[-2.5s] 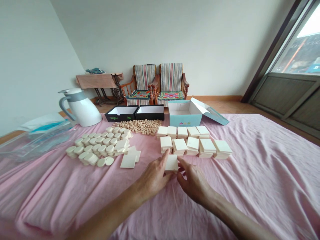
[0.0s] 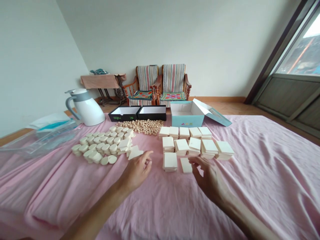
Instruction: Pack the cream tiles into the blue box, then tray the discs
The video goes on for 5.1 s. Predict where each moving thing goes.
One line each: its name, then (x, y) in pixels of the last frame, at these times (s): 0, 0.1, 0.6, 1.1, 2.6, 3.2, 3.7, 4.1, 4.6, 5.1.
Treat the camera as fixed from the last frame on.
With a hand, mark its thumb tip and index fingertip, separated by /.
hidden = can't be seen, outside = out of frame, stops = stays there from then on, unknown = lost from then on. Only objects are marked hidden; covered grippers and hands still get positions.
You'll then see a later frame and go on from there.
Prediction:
cream square tile: (135, 155) (135, 155) (135, 155) (135, 155) (137, 156) (190, 162) (186, 163) stops
cream square tile: (134, 149) (134, 149) (134, 149) (134, 149) (134, 149) (134, 149) (134, 149) (134, 149) (137, 151) (145, 164)
left hand: (149, 162)/(154, 153) (154, 166)/(161, 150) (164, 169)/(171, 151) (172, 169)/(170, 151) (140, 159)/(137, 147) (188, 170)/(198, 153) (161, 159)/(164, 151) (130, 152)/(136, 146) (138, 155)/(142, 149) (142, 171)/(152, 160)
right hand: (194, 166)/(188, 161) (189, 169)/(182, 160) (182, 170)/(177, 157) (183, 168)/(180, 155) (194, 165)/(190, 160) (199, 161)/(194, 157) (195, 165)/(192, 157) (195, 165)/(192, 159) (195, 165)/(191, 162) (196, 164)/(192, 161)

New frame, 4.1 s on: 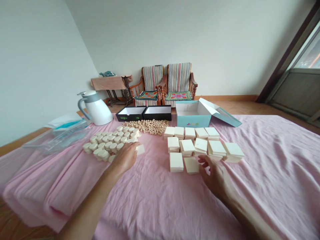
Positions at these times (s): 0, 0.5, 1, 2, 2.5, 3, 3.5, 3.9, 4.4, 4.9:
cream square tile: (139, 150) (142, 150) (150, 163) (193, 164) (192, 164) (192, 164) (192, 164) (192, 164) hidden hidden
cream square tile: (130, 142) (130, 142) (130, 142) (130, 142) (130, 142) (132, 141) (133, 142) (163, 147) (195, 162) (191, 164)
left hand: (136, 151)/(142, 145) (143, 154)/(147, 149) (148, 170)/(157, 159) (195, 170)/(194, 157) (146, 151)/(147, 144) (134, 146)/(134, 139) (135, 149)/(135, 141) (167, 155)/(165, 142) (199, 173)/(198, 161) (166, 157)/(168, 152)
right hand: (201, 166)/(198, 160) (200, 166)/(197, 163) (202, 166)/(197, 162) (206, 163)/(201, 158) (202, 167)/(196, 161) (203, 165)/(198, 163) (203, 165)/(198, 163) (204, 164)/(199, 162) (207, 163)/(202, 157) (204, 166)/(197, 163)

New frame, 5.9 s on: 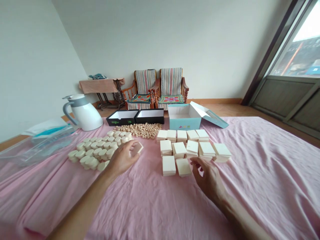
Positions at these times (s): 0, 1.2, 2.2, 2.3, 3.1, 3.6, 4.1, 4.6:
cream square tile: (137, 149) (182, 165) (183, 165) (183, 165) hidden hidden hidden hidden
cream square tile: hidden (120, 152) (125, 151) (126, 150) (185, 164) (182, 163) stops
cream square tile: hidden hidden hidden hidden (124, 154) (124, 154) (125, 154) (143, 164)
left hand: (139, 153)/(140, 143) (144, 174)/(146, 169) (124, 156)/(130, 148) (126, 157)/(129, 148) (187, 174)/(190, 158) (123, 146)/(127, 141) (127, 157)/(132, 150) (144, 171)/(149, 157)
right hand: (194, 166)/(190, 163) (188, 170)/(184, 157) (197, 163)/(194, 162) (198, 163)/(194, 162) (199, 165)/(194, 163) (196, 165)/(193, 164) stops

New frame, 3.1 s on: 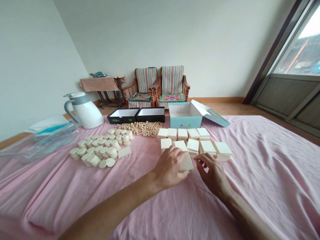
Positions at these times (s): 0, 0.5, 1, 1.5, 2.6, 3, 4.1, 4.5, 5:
cream square tile: (125, 152) (125, 152) (126, 152) (144, 162) (182, 160) stops
left hand: (188, 172)/(191, 156) (123, 144)/(128, 140) (128, 155)/(132, 148) (144, 169)/(150, 155) (161, 146)/(159, 139) (162, 144)/(163, 139) (164, 147)/(165, 141) (164, 149)/(164, 142) (161, 149)/(161, 142)
right hand: (199, 163)/(194, 162) (197, 163)/(194, 163) (196, 164)/(193, 164) (197, 165)/(193, 164) (198, 163)/(193, 166) (197, 164)/(193, 165) (187, 158)/(183, 159) (185, 158)/(180, 158) (190, 158)/(185, 158)

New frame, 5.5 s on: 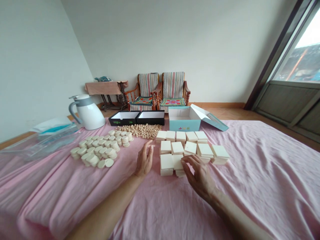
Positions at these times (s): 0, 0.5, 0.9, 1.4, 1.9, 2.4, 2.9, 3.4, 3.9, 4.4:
cream round disc: (109, 162) (109, 162) (109, 162) (109, 162) (109, 162) (109, 162) (109, 162) (109, 165) (113, 163) (92, 163)
left hand: (152, 146)/(152, 141) (152, 149)/(155, 145) (151, 151)/(154, 147) (150, 152)/(154, 148) (155, 158)/(161, 153) (106, 179)/(110, 179) (93, 170)/(97, 161) (96, 170)/(100, 158) (95, 169)/(101, 164) (77, 166)/(82, 161)
right hand: (184, 162)/(181, 165) (185, 165)/(181, 163) (186, 167)/(182, 161) (187, 164)/(185, 157) (186, 160)/(185, 153) (135, 183)/(133, 180) (109, 170)/(108, 164) (107, 169)/(107, 166) (111, 166)/(113, 161) (94, 169)/(91, 162)

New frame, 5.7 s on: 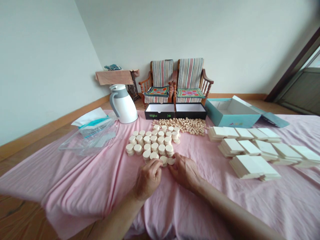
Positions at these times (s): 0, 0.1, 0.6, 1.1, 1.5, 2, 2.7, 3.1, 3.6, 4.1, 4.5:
cream round disc: (171, 161) (171, 161) (164, 158) stops
left hand: (157, 167)/(164, 167) (157, 167)/(164, 167) (153, 165)/(160, 163) (155, 165)/(162, 165) (155, 165)/(163, 164) (155, 164)/(162, 163) (168, 176)/(173, 175) (204, 188)/(204, 166) (210, 205)/(214, 177) (214, 205)/(216, 177) (211, 173)/(210, 163)
right hand: (172, 164)/(174, 162) (173, 164)/(174, 160) (167, 163)/(165, 156) (173, 164)/(167, 160) (181, 167)/(174, 164) (192, 168)/(193, 173) (206, 169)/(205, 172) (219, 189)/(212, 169) (240, 208)/(225, 177) (238, 206)/(224, 178) (231, 141)/(226, 130)

